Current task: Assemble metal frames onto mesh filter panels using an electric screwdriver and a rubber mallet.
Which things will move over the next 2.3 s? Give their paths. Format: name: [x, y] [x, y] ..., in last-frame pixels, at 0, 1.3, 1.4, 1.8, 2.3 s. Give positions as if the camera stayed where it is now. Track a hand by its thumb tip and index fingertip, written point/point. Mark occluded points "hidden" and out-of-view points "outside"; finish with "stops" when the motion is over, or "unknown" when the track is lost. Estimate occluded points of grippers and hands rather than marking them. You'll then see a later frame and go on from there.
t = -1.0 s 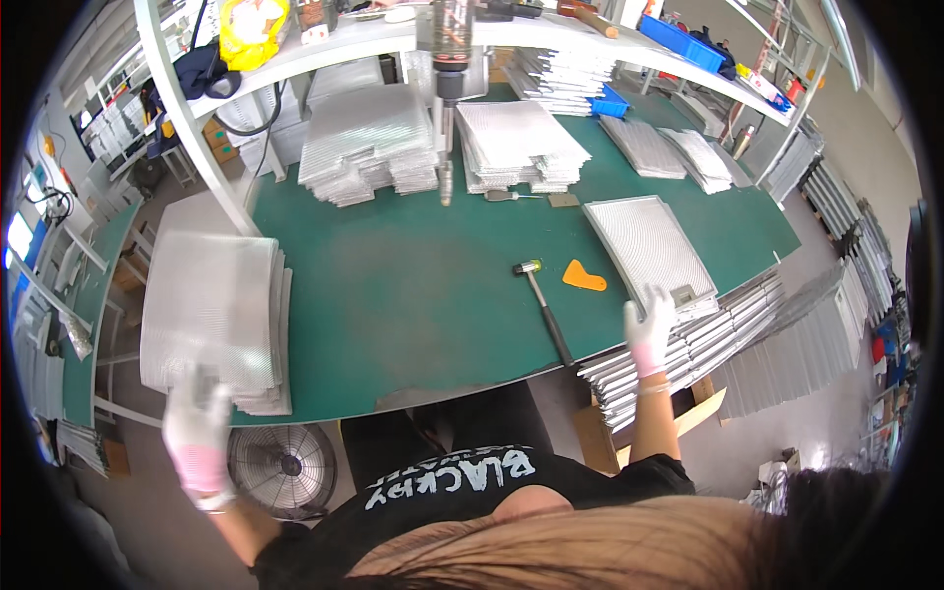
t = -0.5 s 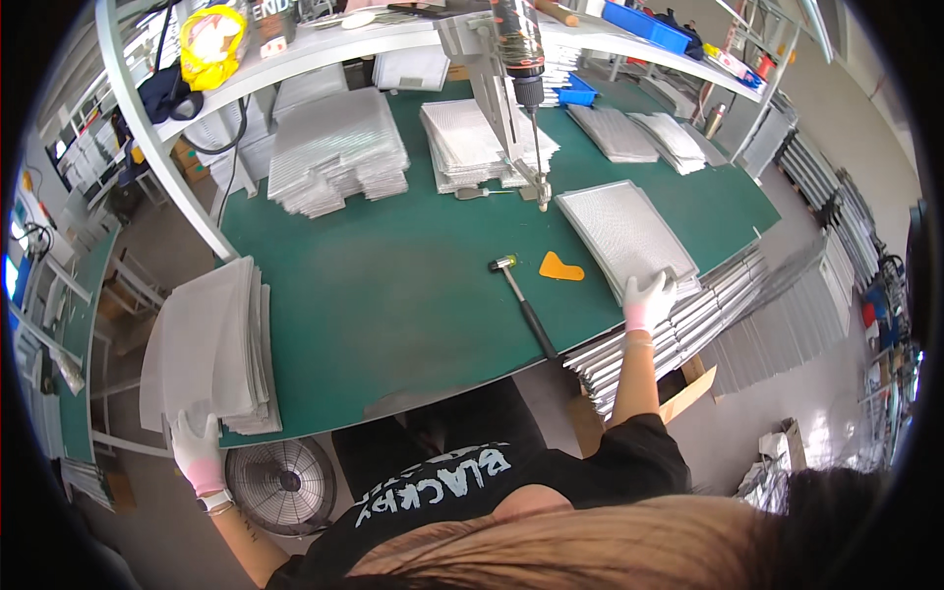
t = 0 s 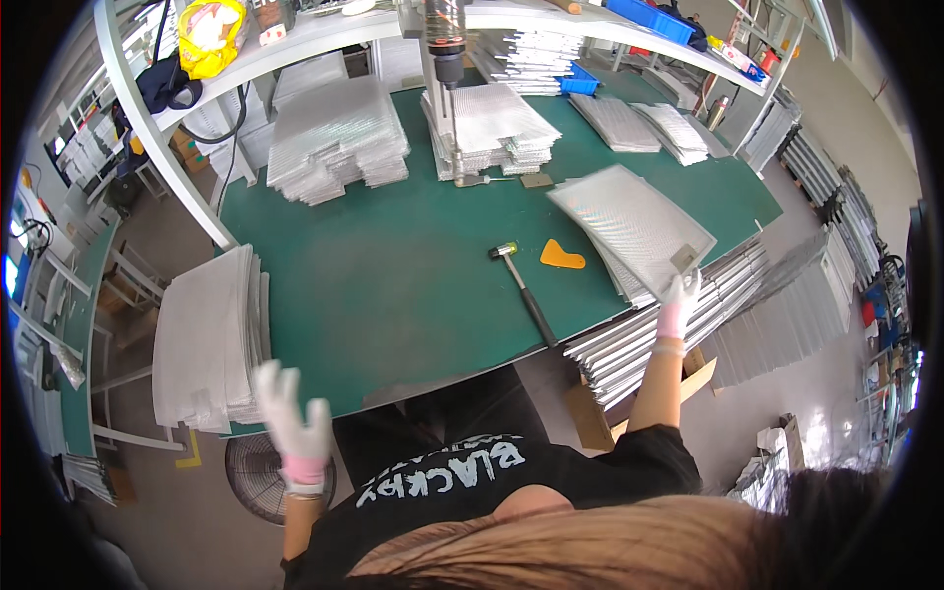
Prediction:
metal-framed mesh filter panel: [633, 227] [371, 355] stops
rubber mallet with black handle: [522, 288] [410, 271] stops
left hand: [312, 403]/[289, 369] [379, 442]/[388, 435] stops
right hand: [678, 276]/[693, 266] [430, 289]/[416, 263] stops

